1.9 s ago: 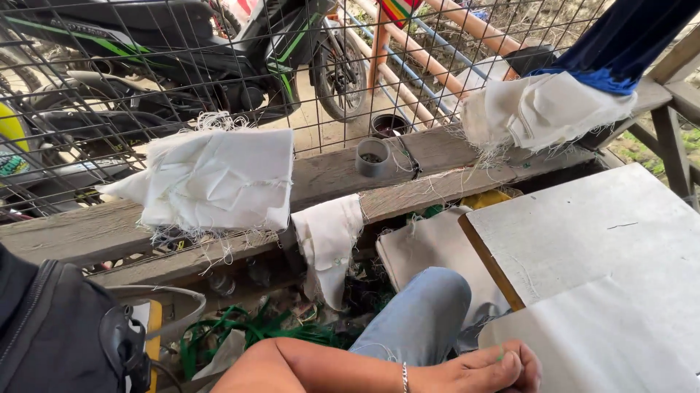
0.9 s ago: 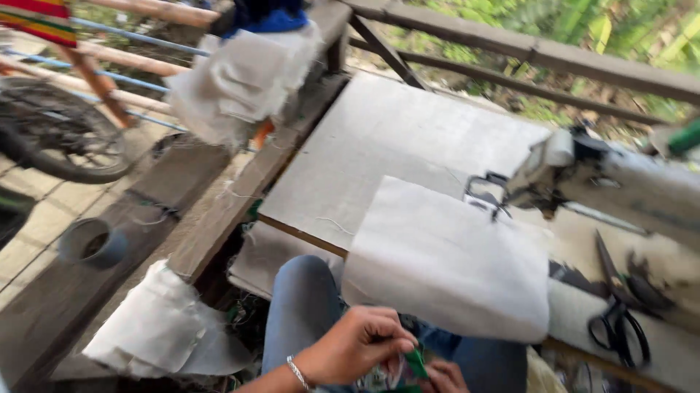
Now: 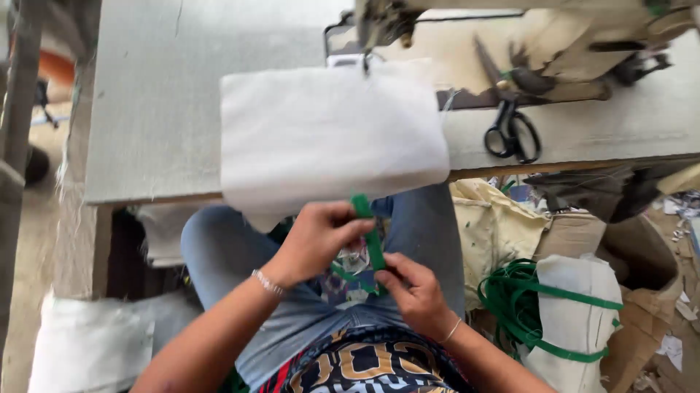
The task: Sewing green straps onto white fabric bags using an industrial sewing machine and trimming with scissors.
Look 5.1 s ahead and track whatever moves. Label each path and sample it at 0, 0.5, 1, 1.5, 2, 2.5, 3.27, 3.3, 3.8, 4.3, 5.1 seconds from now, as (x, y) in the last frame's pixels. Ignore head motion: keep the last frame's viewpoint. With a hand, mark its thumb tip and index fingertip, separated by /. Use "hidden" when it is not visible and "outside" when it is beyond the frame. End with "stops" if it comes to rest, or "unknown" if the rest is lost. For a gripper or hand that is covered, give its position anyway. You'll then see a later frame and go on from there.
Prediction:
white fabric bag panel: (331, 136) (331, 136) (329, 150) (326, 148) (325, 150) (326, 150) (329, 156) (327, 152) (327, 147) (327, 137) (327, 164)
long green strap: (370, 235) (368, 249) (389, 178) (388, 160) (382, 158) (380, 160) (382, 156) (380, 154) (382, 166) (380, 188) (386, 215)
left hand: (372, 224)/(365, 239) (366, 191)/(371, 185) (364, 99)/(359, 82) (360, 100)/(362, 89) (361, 99)/(368, 90) (360, 102)/(368, 94) (362, 97)/(372, 89) (362, 96)/(373, 88) (365, 125)/(374, 106) (360, 211)/(358, 194) (383, 271)/(386, 269)
right hand: (379, 276)/(374, 258) (369, 294)/(366, 271) (393, 161)/(383, 143) (390, 146)/(378, 131) (383, 144)/(372, 128) (381, 148)/(368, 130) (382, 147)/(370, 130) (382, 146)/(370, 129) (366, 207)/(368, 149) (396, 292)/(387, 268) (387, 298)/(388, 306)

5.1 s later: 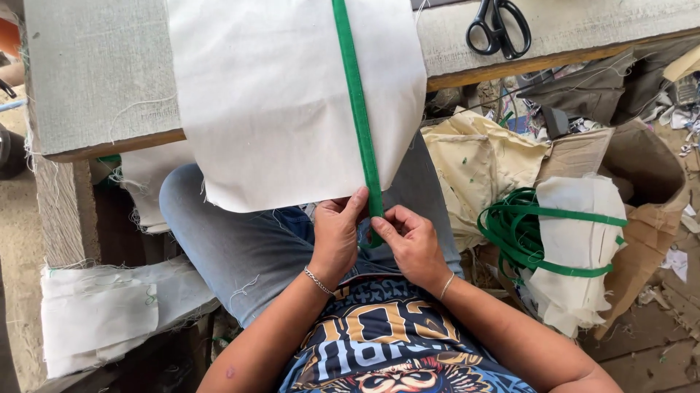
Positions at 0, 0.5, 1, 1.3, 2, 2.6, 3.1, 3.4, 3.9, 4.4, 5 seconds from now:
white fabric bag panel: (297, 87) (306, 96) (298, 97) (301, 98) (297, 102) (299, 98) (299, 82) (306, 71) (303, 51) outside outside
long green strap: (363, 131) (365, 127) (364, 128) (365, 126) (363, 124) (364, 122) (360, 110) (364, 103) (356, 74) (344, 22) (334, 2)
left hand: (366, 189)/(370, 189) (369, 186)/(370, 181) (375, 191)/(376, 187) (371, 188)/(378, 190) (372, 190)/(379, 199) (376, 191)/(382, 202) (373, 215)/(372, 220) (344, 104)/(348, 71) (331, 108)/(354, 79) (314, 31)/(338, 7) (316, 82)/(344, 67)
right hand: (373, 218)/(376, 228) (406, 174)/(417, 159) (379, 184)/(377, 175) (385, 182)/(382, 178) (373, 187)/(372, 179) (378, 188)/(370, 182) (384, 185)/(371, 182) (391, 184)/(376, 180) (376, 167)/(368, 165) (356, 80)/(349, 80) (357, 68)/(339, 61)

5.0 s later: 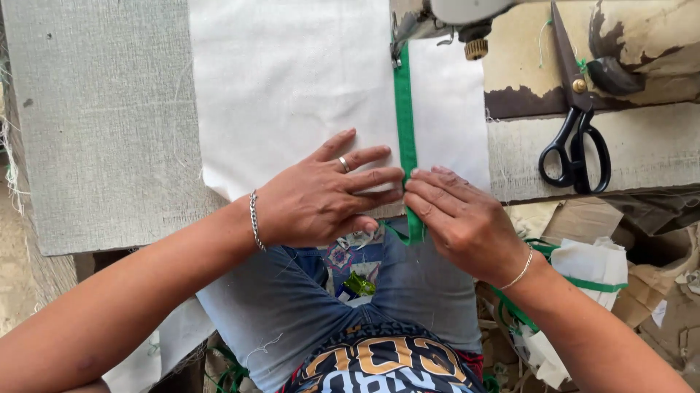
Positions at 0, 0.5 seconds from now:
white fabric bag panel: (337, 76) (322, 32)
left hand: (376, 226)/(404, 194) (375, 141)/(387, 113)
right hand: (421, 203)/(402, 194) (419, 127)/(396, 115)

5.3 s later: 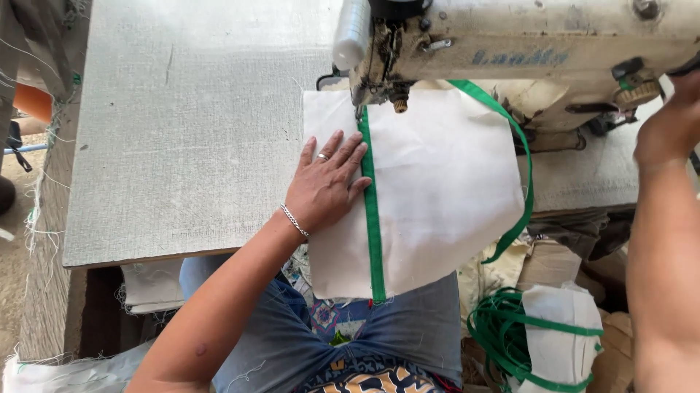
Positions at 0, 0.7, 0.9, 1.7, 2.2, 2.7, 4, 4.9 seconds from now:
white fabric bag panel: (410, 191) (413, 182) (414, 176) (418, 157) (426, 170) (423, 160) (424, 127) (437, 109)
long green strap: (370, 196) (371, 186) (372, 178) (372, 163) (379, 174) (376, 167) (372, 132) (504, 143)
left hand: (371, 179)/(365, 146) (356, 234)/(371, 198) (354, 230)/(370, 192) (370, 258)/(378, 233) (373, 259)/(382, 253) (371, 247)/(382, 244) (357, 181)/(360, 170) (361, 78)/(358, 83)
right hand: (685, 68)/(683, 55) (370, 232)/(366, 205) (371, 222)/(367, 195) (377, 261)/(379, 228) (383, 253)/(376, 243) (387, 242)/(377, 233) (365, 178)/(371, 159) (355, 145)/(370, 140)

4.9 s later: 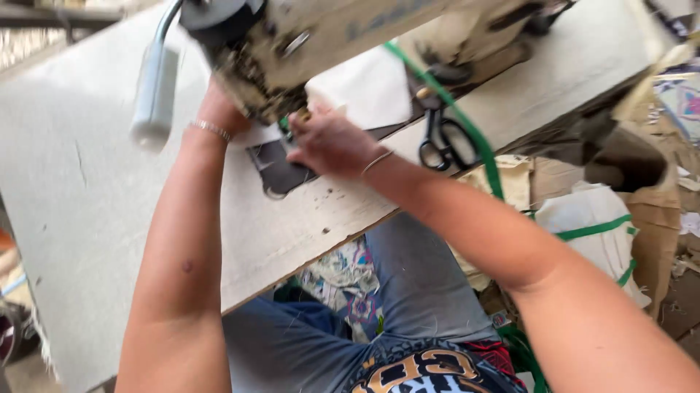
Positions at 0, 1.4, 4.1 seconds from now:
white fabric bag panel: (355, 87) (256, 241) (309, 232)
long green strap: (437, 93) (324, 275) (376, 243)
left hand: (269, 90)/(267, 97) (304, 221)/(293, 174) (356, 200)/(329, 154)
right hand: (288, 164)/(303, 150) (373, 276)/(382, 257) unknown

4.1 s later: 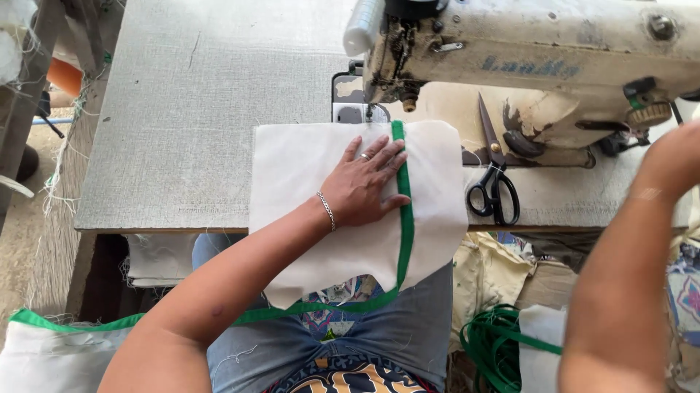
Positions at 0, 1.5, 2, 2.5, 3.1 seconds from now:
white fabric bag panel: (355, 207) (378, 193) (387, 190) (398, 189) (401, 181)
long green strap: (406, 246) (427, 238) (438, 223) (455, 218) (454, 216)
left hand: (411, 202)/(406, 155) (387, 204)/(391, 158) (342, 200)/(324, 146) (350, 205)/(338, 151) (348, 201)/(336, 147)

